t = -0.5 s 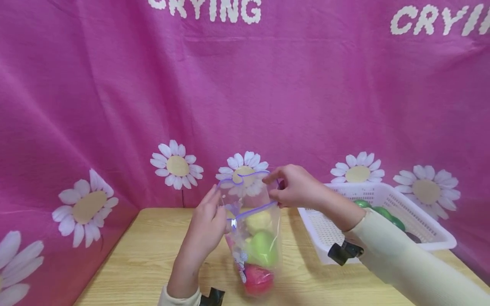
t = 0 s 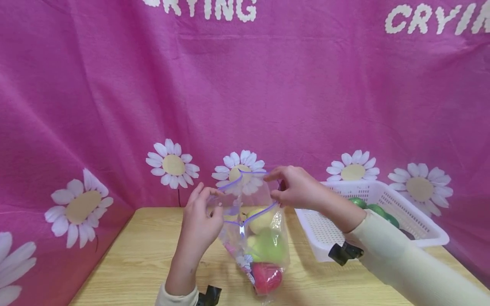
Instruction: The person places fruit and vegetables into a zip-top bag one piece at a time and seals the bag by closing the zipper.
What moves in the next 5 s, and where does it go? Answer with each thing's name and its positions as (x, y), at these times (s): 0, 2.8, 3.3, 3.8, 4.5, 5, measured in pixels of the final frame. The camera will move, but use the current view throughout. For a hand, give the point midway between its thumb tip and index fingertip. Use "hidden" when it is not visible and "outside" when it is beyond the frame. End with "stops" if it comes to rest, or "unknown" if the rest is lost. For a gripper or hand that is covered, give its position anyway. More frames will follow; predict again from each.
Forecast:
green avocado: hidden (350, 224) (301, 168) (276, 188) (249, 215) (249, 215)
left hand: (225, 203) (238, 196) stops
right hand: (271, 186) (340, 217) (292, 173) (273, 190) (277, 195) (280, 195)

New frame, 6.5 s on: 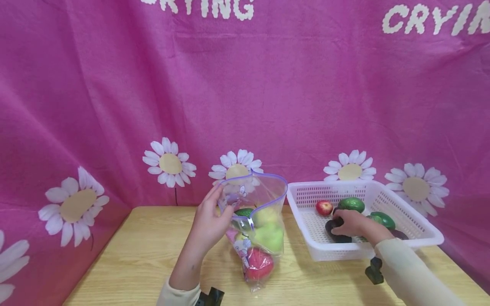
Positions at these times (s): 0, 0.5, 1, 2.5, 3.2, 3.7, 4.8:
clear zip-top bag with purple zipper: (256, 224) (256, 224) (256, 224) (258, 228) (257, 228) (257, 229) (248, 229)
black avocado: (335, 229) (333, 229) (332, 228) (264, 182) (271, 190) (236, 230) (236, 230)
left hand: (231, 193) (231, 193) (230, 193) (233, 194) (234, 195) (236, 195) (223, 186)
right hand: (333, 223) (326, 229) (325, 227) (262, 183) (270, 194) (274, 196) (267, 194)

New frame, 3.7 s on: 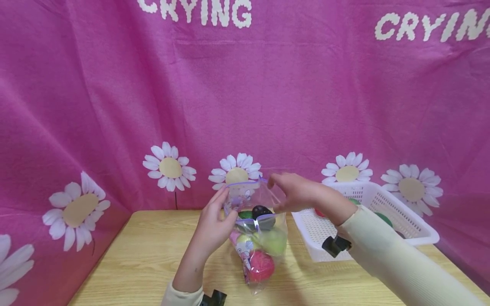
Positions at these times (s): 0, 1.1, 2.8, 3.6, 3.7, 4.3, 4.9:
black avocado: hidden hidden (326, 224) (319, 232) (319, 232) (316, 213) (274, 168)
left hand: (236, 197) (224, 189) (227, 189) stops
right hand: (274, 198) (267, 197) (327, 220) (316, 231) (315, 232) (313, 213) (276, 172)

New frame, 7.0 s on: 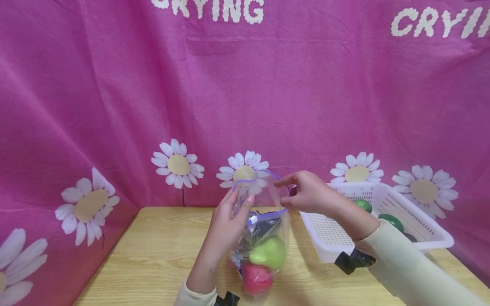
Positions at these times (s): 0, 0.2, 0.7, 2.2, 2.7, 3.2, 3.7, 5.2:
clear zip-top bag with purple zipper: (260, 231) (266, 232) (262, 219) stops
green avocado: (382, 224) (382, 224) (382, 224) hidden hidden (361, 220) (341, 179) (268, 218)
right hand: (281, 193) (279, 185) (283, 180) unknown

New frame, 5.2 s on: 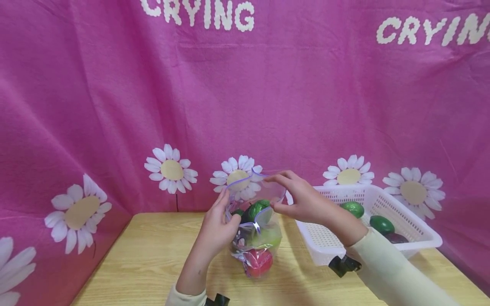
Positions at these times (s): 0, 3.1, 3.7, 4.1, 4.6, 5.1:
dark purple fruit: (397, 239) hidden (309, 192) (276, 185) (268, 190) (271, 197)

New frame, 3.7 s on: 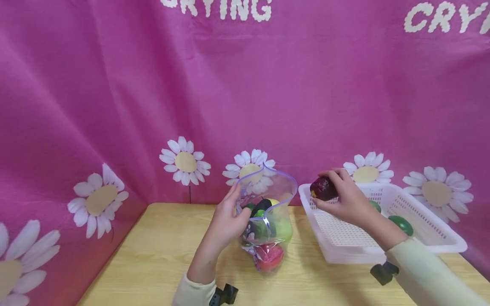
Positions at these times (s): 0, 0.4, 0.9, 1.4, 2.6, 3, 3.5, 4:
clear zip-top bag with purple zipper: (267, 217) (267, 220) (267, 220) (269, 221) (272, 218) (277, 223) (275, 225) (279, 224)
dark purple fruit: (323, 189) (290, 180) (281, 185) (284, 192) (280, 205) (288, 212) stops
left hand: (248, 194) (248, 194) (250, 194) (252, 195) (260, 196) (255, 195) stops
right hand: (316, 188) (284, 180) (274, 185) (277, 190) (287, 185) (281, 169) (299, 190) (293, 180)

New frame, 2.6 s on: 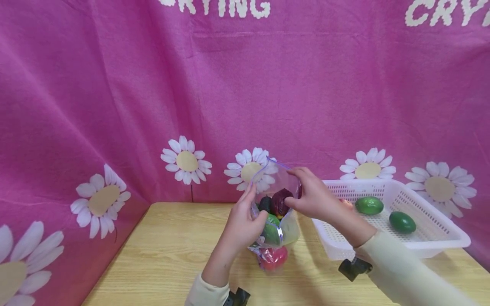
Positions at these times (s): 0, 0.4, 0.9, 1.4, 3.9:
dark purple fruit: (283, 202) (290, 209) stops
left hand: (262, 194) (257, 193) (257, 194) (258, 192) (245, 191)
right hand: (288, 183) (283, 167) (301, 188) (295, 177) (328, 204)

